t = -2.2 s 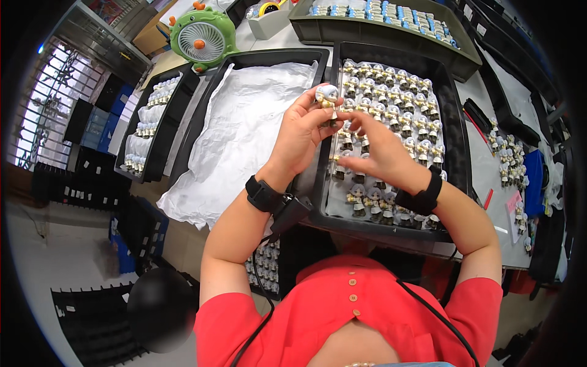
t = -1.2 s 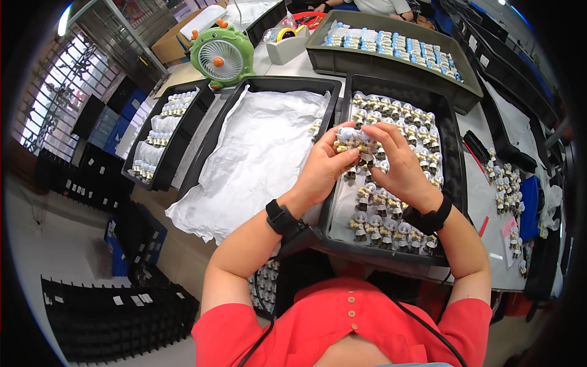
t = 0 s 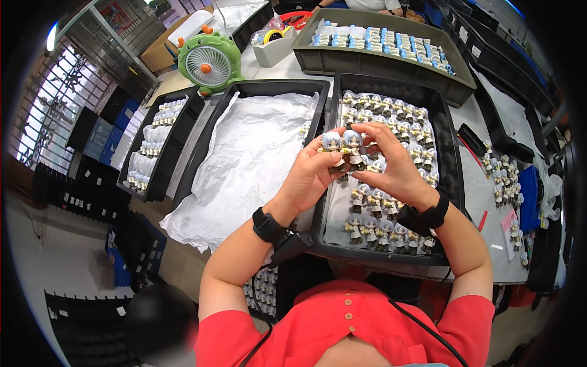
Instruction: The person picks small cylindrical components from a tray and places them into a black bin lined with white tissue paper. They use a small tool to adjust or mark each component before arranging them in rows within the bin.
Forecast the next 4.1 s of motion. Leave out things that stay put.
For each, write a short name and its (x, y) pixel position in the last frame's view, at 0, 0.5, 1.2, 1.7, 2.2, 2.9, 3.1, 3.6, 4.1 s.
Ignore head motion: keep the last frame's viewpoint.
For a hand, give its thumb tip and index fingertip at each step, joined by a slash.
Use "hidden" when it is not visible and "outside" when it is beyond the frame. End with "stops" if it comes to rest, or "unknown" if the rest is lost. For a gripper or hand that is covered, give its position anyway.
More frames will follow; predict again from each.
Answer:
left hand: (336, 151)/(343, 131) (342, 157)/(343, 125) (324, 134)/(337, 125) (323, 137)/(334, 121) (322, 137)/(335, 119) (344, 150)/(340, 124) (342, 149)/(337, 124) (343, 150)/(337, 123) (326, 139)/(330, 132)

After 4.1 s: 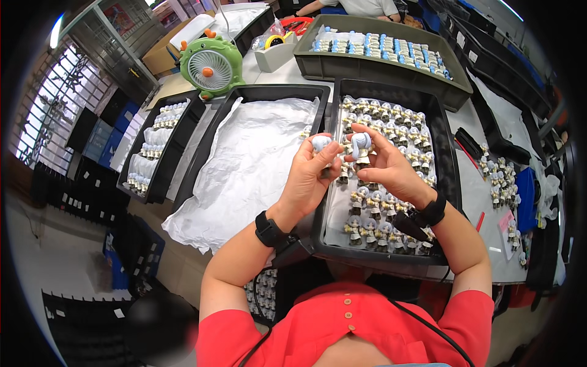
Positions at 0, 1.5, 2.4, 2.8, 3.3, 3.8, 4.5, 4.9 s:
small white-haired figurine: (322, 151) (320, 156) (338, 161) (339, 164) (334, 154) (300, 139) (332, 146) (313, 139)
thin black pen-like tool: hidden hidden (465, 218) (465, 218) (434, 200) (356, 163) (365, 162) (360, 158)
left hand: (327, 142)/(331, 136) (296, 129)/(332, 140) (323, 146)/(347, 138) (331, 146)/(344, 140) (326, 137)/(335, 126) (304, 133)/(295, 120) (344, 155)/(331, 123) (326, 142)/(306, 118)
right hand: (362, 173)/(354, 126) (355, 178)/(354, 128) (451, 184)/(445, 147) (482, 214)/(483, 210) (491, 163)/(489, 154) (345, 169)/(339, 149) (351, 169)/(343, 158) (359, 168)/(349, 138)

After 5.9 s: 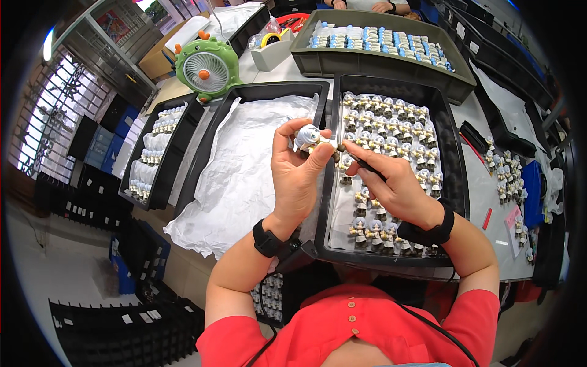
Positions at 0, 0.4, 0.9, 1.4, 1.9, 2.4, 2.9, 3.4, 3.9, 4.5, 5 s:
thin black pen-like tool: (365, 165) (365, 165) (365, 164) (366, 165) (365, 165) (362, 162) (358, 166) (357, 167) (357, 164) (359, 178) (356, 187)
left hand: (329, 145)/(305, 120) (327, 146)/(305, 120) (328, 146)/(306, 120) (330, 146)/(306, 120) (328, 145)/(307, 120) (325, 142)/(312, 119) (322, 142)/(307, 123) (329, 144)/(312, 126) (324, 142)/(310, 123) (333, 139)/(328, 117) (333, 140)/(331, 124)
right hand: (367, 173)/(346, 143) (366, 174)/(347, 142) (368, 174)/(347, 144) (367, 174)/(347, 145) (366, 174)/(346, 145) (362, 169)/(348, 156) (358, 174)/(346, 152) (357, 176)/(347, 153) (360, 172)/(349, 153) (359, 181)/(347, 164) (354, 189)/(342, 172)

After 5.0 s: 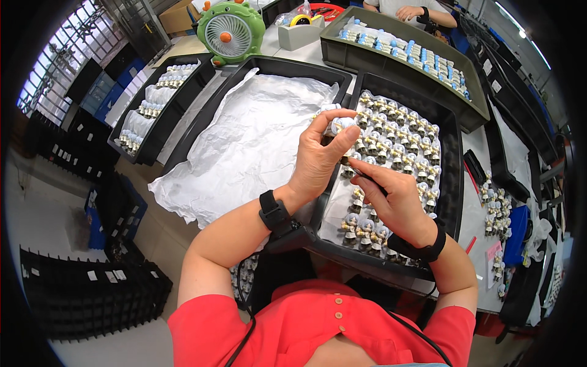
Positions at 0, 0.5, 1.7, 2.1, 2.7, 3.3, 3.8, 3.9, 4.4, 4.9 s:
small white-haired figurine: (344, 131) (344, 132) (345, 132) (344, 131) (343, 131) (343, 131) (343, 136) (347, 140) (347, 145) (347, 140)
thin black pen-like tool: (371, 181) (372, 182) (372, 181) (374, 175) (371, 181) (372, 180) (384, 166) stops
left hand: (354, 130)/(353, 115) (355, 130)/(353, 118) (354, 129)/(354, 119) (355, 130)/(354, 120) (354, 129)/(350, 119) (355, 129)/(351, 119) (355, 131)/(351, 118) (358, 136)/(354, 123) (357, 142)/(351, 127) (359, 145)/(348, 121)
right hand: (361, 184)/(353, 164) (360, 182)/(353, 164) (361, 183)/(354, 165) (363, 177)/(355, 165) (360, 182)/(354, 164) (362, 182)/(354, 164) (366, 164)/(364, 166) (363, 164)/(362, 171) (359, 172)/(361, 177) (361, 164)/(361, 175)

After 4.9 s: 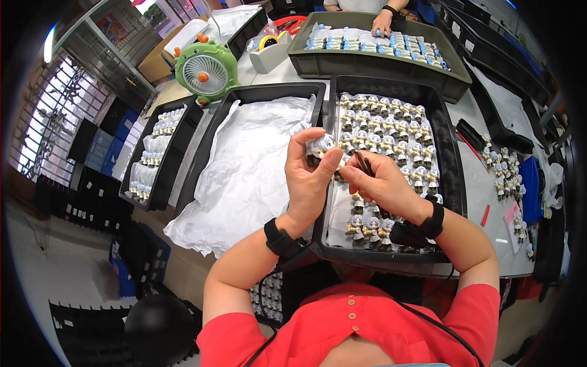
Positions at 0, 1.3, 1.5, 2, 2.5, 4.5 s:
small white-haired figurine: (325, 150) (312, 143) stops
thin black pen-like tool: (365, 166) (358, 169) (358, 169) (360, 169) (360, 170) (356, 157)
left hand: (336, 151)/(321, 132) (320, 146)/(300, 128) (320, 146)/(301, 127) (321, 146)/(300, 127) (321, 146)/(301, 128) (316, 140)/(302, 121)
right hand: (345, 168)/(350, 178) (351, 178)/(341, 148) (351, 177)/(341, 149) (351, 177)/(340, 150) (351, 176)/(340, 151) (354, 161)/(344, 157)

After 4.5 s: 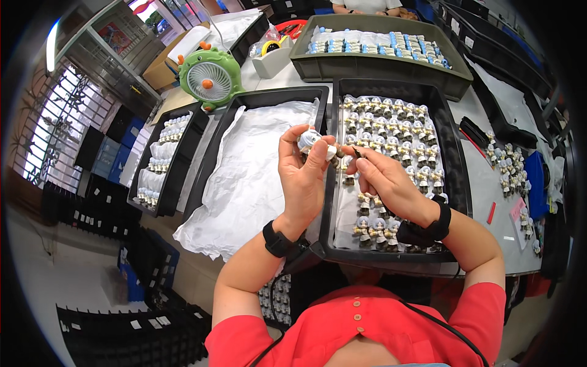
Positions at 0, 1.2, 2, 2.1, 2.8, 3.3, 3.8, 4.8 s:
thin black pen-like tool: (360, 159) (362, 169) (362, 171) (362, 171) (362, 170) (363, 170) (363, 170) (488, 132)
left hand: (320, 144)/(306, 125) (325, 148)/(304, 128) (322, 146)/(305, 128) (322, 146)/(305, 128) (322, 147)/(304, 127) (323, 147)/(305, 127) (323, 146)/(305, 128) (334, 147)/(322, 125)
right hand: (358, 163)/(349, 159) (358, 177)/(346, 149) (358, 178)/(345, 151) (359, 178)/(345, 151) (360, 177)/(345, 151) (359, 176)/(345, 152) (359, 177)/(345, 153) (489, 84)/(482, 98)

